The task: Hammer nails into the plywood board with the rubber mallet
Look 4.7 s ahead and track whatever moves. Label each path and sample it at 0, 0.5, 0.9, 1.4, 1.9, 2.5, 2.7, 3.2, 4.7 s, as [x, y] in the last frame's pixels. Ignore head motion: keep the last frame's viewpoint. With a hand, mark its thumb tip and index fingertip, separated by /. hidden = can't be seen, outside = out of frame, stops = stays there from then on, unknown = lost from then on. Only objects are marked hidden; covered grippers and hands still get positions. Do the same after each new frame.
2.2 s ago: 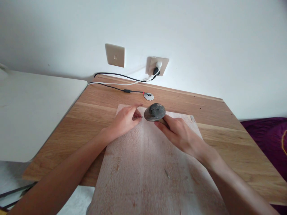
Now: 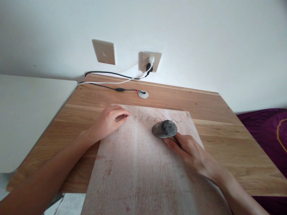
rubber mallet: [167, 131] [167, 131] [167, 131] [147, 114] [141, 110] [139, 110] [140, 111] [139, 111] [178, 146]
left hand: [126, 116]/[129, 117] [126, 116]/[129, 116] [125, 117]/[131, 110] [125, 117]/[129, 108] [126, 117]/[130, 107] [126, 117]/[129, 108] [126, 117]/[129, 108] [126, 116]/[129, 107] [126, 116]/[128, 101]
right hand: [166, 140]/[173, 148] [165, 139]/[172, 147] [166, 140]/[173, 147] [144, 122]/[150, 129] [136, 118]/[140, 123] [136, 118]/[141, 124] [136, 119]/[141, 124] [137, 119]/[141, 125] [181, 146]/[186, 151]

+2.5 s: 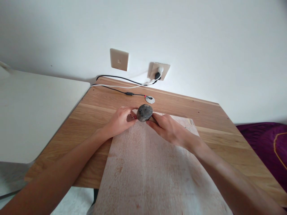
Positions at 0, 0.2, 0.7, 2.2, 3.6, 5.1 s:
rubber mallet: [147, 114] [147, 115] [146, 115] [182, 151] [254, 165] [254, 165]
plywood board: [155, 164] [155, 164] [155, 164] [155, 164] [154, 155] [245, 168]
small metal nail: hidden hidden hidden [135, 119] [198, 128] [198, 128]
left hand: [135, 119]/[139, 112] [135, 119]/[139, 111] [136, 119]/[139, 110] [136, 119]/[139, 105] [120, 130]/[120, 123] [187, 176]/[192, 184]
right hand: [147, 121]/[151, 127] [147, 121]/[151, 127] [148, 122]/[151, 127] [190, 148]/[193, 154] unknown

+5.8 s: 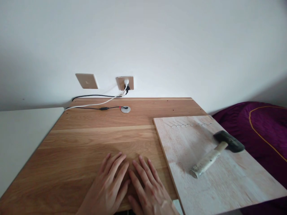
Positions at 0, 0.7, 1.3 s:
right hand: [127, 197]/[129, 171] [131, 190]/[128, 171] [131, 191]/[128, 171]

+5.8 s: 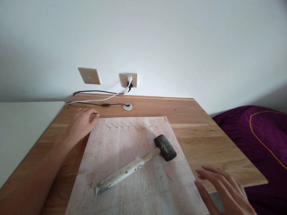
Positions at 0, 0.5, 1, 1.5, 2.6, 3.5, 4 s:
rubber mallet: [147, 158] [143, 167] [152, 177] [159, 171] stops
small metal nail: [157, 127] [157, 127] [157, 127] [157, 127] [144, 144] stops
left hand: [99, 115]/[98, 117] [112, 127]/[114, 125] [111, 128]/[113, 125] [108, 128]/[111, 128] [111, 129]/[110, 129] [124, 139]/[120, 141] [117, 127]/[120, 128]
right hand: [195, 183]/[189, 171] [150, 173]/[133, 165] [159, 183]/[144, 176] [156, 125]/[162, 129] [149, 125]/[154, 127] [147, 128]/[147, 131] [142, 124]/[147, 129]

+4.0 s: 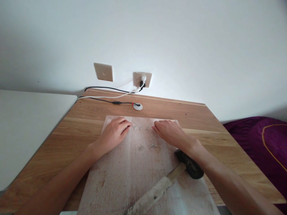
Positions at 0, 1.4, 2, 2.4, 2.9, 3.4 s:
small metal nail: [140, 128] [140, 128] [140, 128] [140, 128] [142, 127] [149, 137]
left hand: [129, 127]/[132, 128] [134, 129]/[137, 129] [135, 126]/[132, 128] [141, 137]/[137, 136] [138, 127]/[139, 129] [149, 135]/[143, 134]
right hand: [154, 126]/[158, 131] [148, 126]/[151, 130] [151, 126]/[147, 130] [152, 141]/[149, 142] [161, 140]/[158, 139] [174, 143]/[170, 141]

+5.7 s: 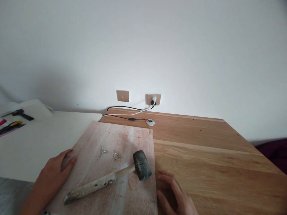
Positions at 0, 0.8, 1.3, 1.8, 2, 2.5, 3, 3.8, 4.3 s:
rubber mallet: [121, 173] [121, 173] [121, 173] [195, 197] [198, 198] [226, 183] [256, 177] [205, 155] [207, 158]
plywood board: [112, 167] [138, 171] [159, 178] stops
small metal nail: hidden hidden [172, 168] [172, 168] [176, 168] [177, 155] [178, 149] [180, 148] [178, 148]
left hand: [72, 155]/[72, 152] [97, 163]/[97, 162] [120, 174]/[119, 172] [159, 171]/[161, 171] [175, 172]/[174, 173] [173, 159]/[175, 162] [173, 151]/[173, 153] [174, 150]/[176, 153] [175, 149]/[174, 153]
right hand: [160, 193]/[156, 180] [190, 196]/[185, 189] unknown

